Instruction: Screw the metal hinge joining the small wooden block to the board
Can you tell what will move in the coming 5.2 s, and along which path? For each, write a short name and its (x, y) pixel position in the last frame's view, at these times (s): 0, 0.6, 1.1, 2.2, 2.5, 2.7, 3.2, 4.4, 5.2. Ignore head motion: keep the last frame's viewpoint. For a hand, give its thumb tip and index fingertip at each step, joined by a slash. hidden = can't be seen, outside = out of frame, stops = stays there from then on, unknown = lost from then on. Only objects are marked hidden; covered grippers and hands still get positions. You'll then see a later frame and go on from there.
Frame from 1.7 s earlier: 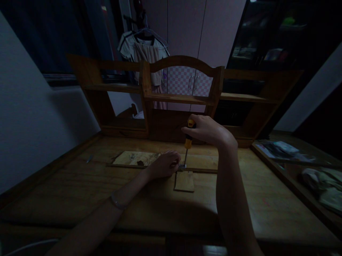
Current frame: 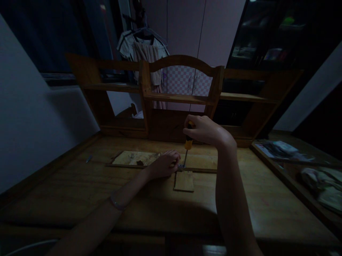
left hand: (176, 165)/(178, 164) (175, 166)/(179, 165) (175, 166)/(181, 163) (177, 166)/(183, 162) (178, 167)/(183, 162) (179, 168)/(183, 163) (181, 169)/(184, 163) (181, 168)/(182, 168) (181, 168)/(181, 171)

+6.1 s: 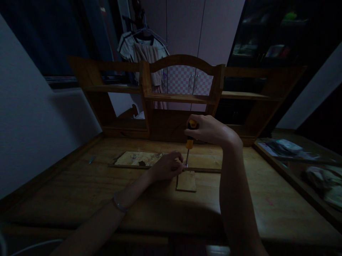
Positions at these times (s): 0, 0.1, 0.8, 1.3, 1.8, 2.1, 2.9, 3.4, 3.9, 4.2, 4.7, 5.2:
left hand: (183, 168)/(186, 169) (183, 168)/(185, 169) (183, 168)/(186, 169) (184, 168)/(187, 169) (184, 168)/(186, 170) (183, 167)/(186, 169) (184, 167)/(185, 170) (184, 168)/(186, 170) (184, 167)/(186, 170) (182, 163)/(181, 167) (178, 159)/(179, 159) (178, 161)/(178, 161)

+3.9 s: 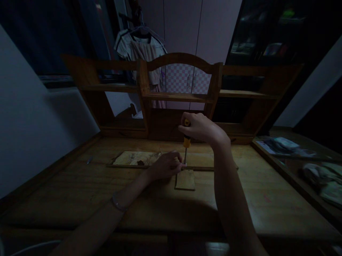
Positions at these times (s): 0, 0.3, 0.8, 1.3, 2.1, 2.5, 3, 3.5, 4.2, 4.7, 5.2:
yellow and black screwdriver: (187, 142) (186, 142) (187, 142) (187, 142) (187, 142) (187, 143) (188, 142) (195, 127) (203, 124) stops
left hand: (182, 166)/(184, 169) (180, 162)/(179, 166) (176, 158)/(178, 158) (176, 160)/(177, 160) (176, 160)/(177, 161) (178, 161)/(180, 161) (184, 166)/(184, 165) (183, 165)/(186, 163) (183, 163)/(183, 164) (178, 161)/(179, 161) (181, 163)/(179, 162)
right hand: (180, 126)/(184, 126) (183, 128)/(183, 126) (184, 127)/(184, 126) (183, 128)/(184, 126) (181, 131)/(186, 126) (182, 131)/(187, 128) (186, 132)/(185, 128) (197, 115)/(194, 106) (205, 109)/(202, 103) (205, 109)/(203, 107) (204, 109)/(203, 108)

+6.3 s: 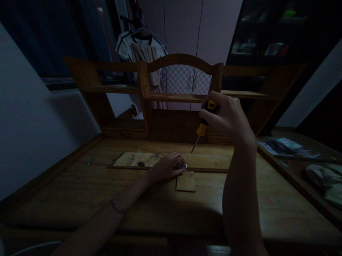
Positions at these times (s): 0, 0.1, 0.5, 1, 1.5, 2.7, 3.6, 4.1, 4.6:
yellow and black screwdriver: (202, 129) (202, 129) (201, 129) (193, 132) (183, 140) (185, 144) (181, 144) stops
left hand: (185, 170)/(185, 165) (184, 170)/(184, 166) (184, 170)/(181, 166) (184, 177)/(185, 158) stops
right hand: (204, 111)/(203, 109) (204, 111)/(203, 109) (204, 111)/(203, 109) (194, 116)/(192, 115) (184, 126)/(183, 124) (182, 130)/(184, 130) (179, 130)/(181, 130) (180, 128)/(184, 128) (176, 125)/(182, 123)

